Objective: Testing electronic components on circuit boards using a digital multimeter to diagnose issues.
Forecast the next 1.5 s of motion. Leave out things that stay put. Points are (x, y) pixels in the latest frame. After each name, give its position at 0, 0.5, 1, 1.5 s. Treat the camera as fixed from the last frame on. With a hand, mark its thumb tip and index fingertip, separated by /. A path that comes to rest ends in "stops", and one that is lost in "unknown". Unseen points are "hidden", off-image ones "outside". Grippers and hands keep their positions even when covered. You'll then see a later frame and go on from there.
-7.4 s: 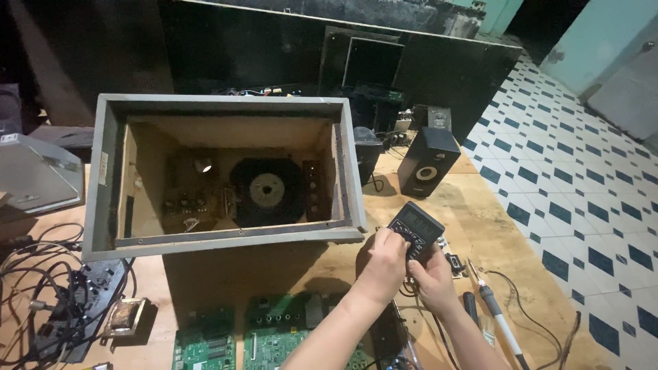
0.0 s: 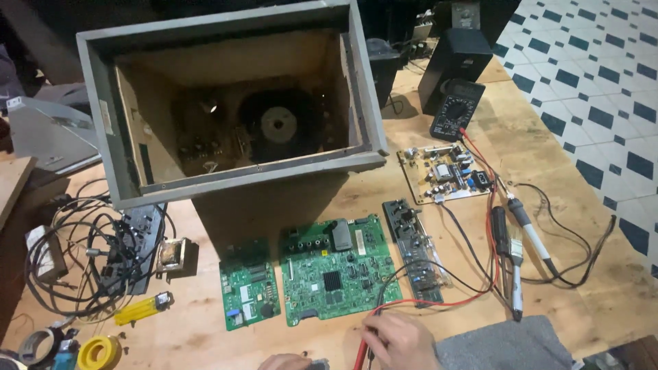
red test probe with lead: (364, 347) (362, 348) (361, 354) (359, 362)
left hand: (311, 363)/outside outside outside outside/(310, 362)

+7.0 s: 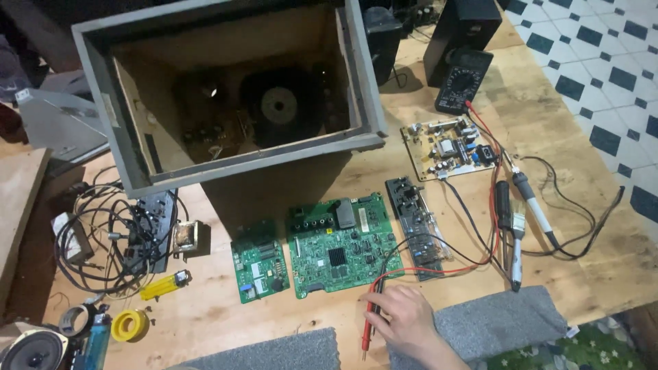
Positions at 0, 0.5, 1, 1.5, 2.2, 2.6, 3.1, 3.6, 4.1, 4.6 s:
red test probe with lead: (367, 327) (364, 325) (362, 320) (366, 303) (347, 300) (348, 266) (352, 229) (397, 290) stops
black test probe with lead: (375, 314) (373, 313) (371, 312) (375, 293) (386, 286) (399, 284) (399, 296) (426, 293) (399, 289) (405, 284)
right hand: (365, 311)/(364, 299) (363, 309)/(361, 298) (369, 318)/(365, 294) (375, 308)/(373, 299) (389, 304)/(392, 257) (398, 304)/(441, 259) (391, 316)/(389, 309) (403, 311)/(403, 297) (393, 316)/(396, 313) (449, 259)/(487, 234)

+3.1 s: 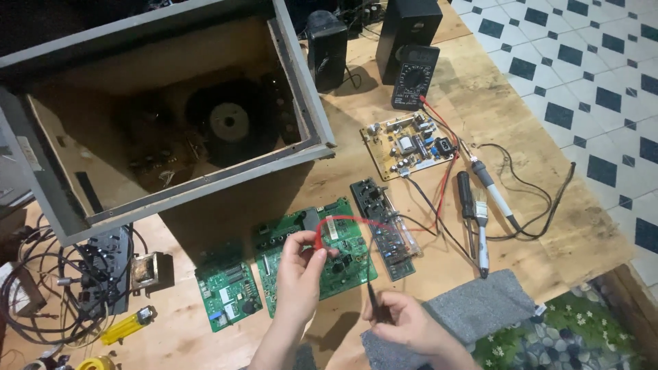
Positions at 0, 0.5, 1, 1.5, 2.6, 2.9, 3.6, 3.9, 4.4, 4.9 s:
red test probe with lead: (318, 245) (369, 300) (369, 303) (367, 303) (324, 270) (267, 270) (238, 258) (237, 256) (212, 248) (206, 256)
black test probe with lead: (374, 303) (402, 295) (373, 296) (374, 296) (326, 263) (267, 262) (241, 247) (257, 253) (263, 244) (260, 253)
left hand: (321, 251)/(320, 239) (378, 301)/(378, 294) (383, 310)/(381, 292) (382, 300)/(385, 291) (317, 280)/(320, 264) (263, 277)/(264, 262) (227, 266)/(228, 259) (226, 262)/(223, 253) (205, 254)/(206, 244) (209, 258)/(211, 251)
right hand: (369, 325)/(365, 319) (381, 317)/(380, 302) (372, 323)/(374, 319) (420, 258)/(453, 228) (477, 151)/(467, 134) (403, 210)/(431, 167) (235, 265)/(230, 254) (238, 259)/(239, 256) (253, 252)/(251, 245) (250, 256)/(243, 255)

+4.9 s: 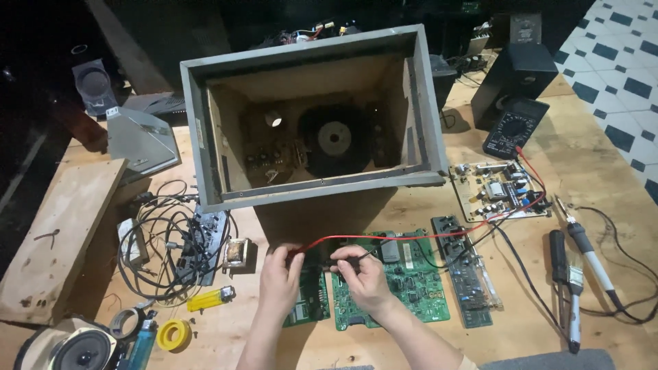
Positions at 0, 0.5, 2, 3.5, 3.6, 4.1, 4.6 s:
red test probe with lead: (296, 253) (298, 249) (308, 251) (311, 242) (311, 242) (314, 239) (311, 247)
black test probe with lead: (350, 261) (353, 257) (358, 250) (373, 251) (373, 250) (377, 253) (372, 257)
left hand: (299, 255)/(300, 249) (304, 250)/(306, 245) (312, 252)/(314, 246) (312, 244)/(314, 238) (312, 242)/(314, 235) (316, 240)/(317, 233) (309, 252)/(310, 247)
right hand: (340, 261)/(334, 259) (346, 257)/(340, 256) (350, 254)/(344, 249) (368, 260)/(376, 254) (372, 254)/(376, 255) (372, 247)/(371, 247) (352, 248)/(334, 248)

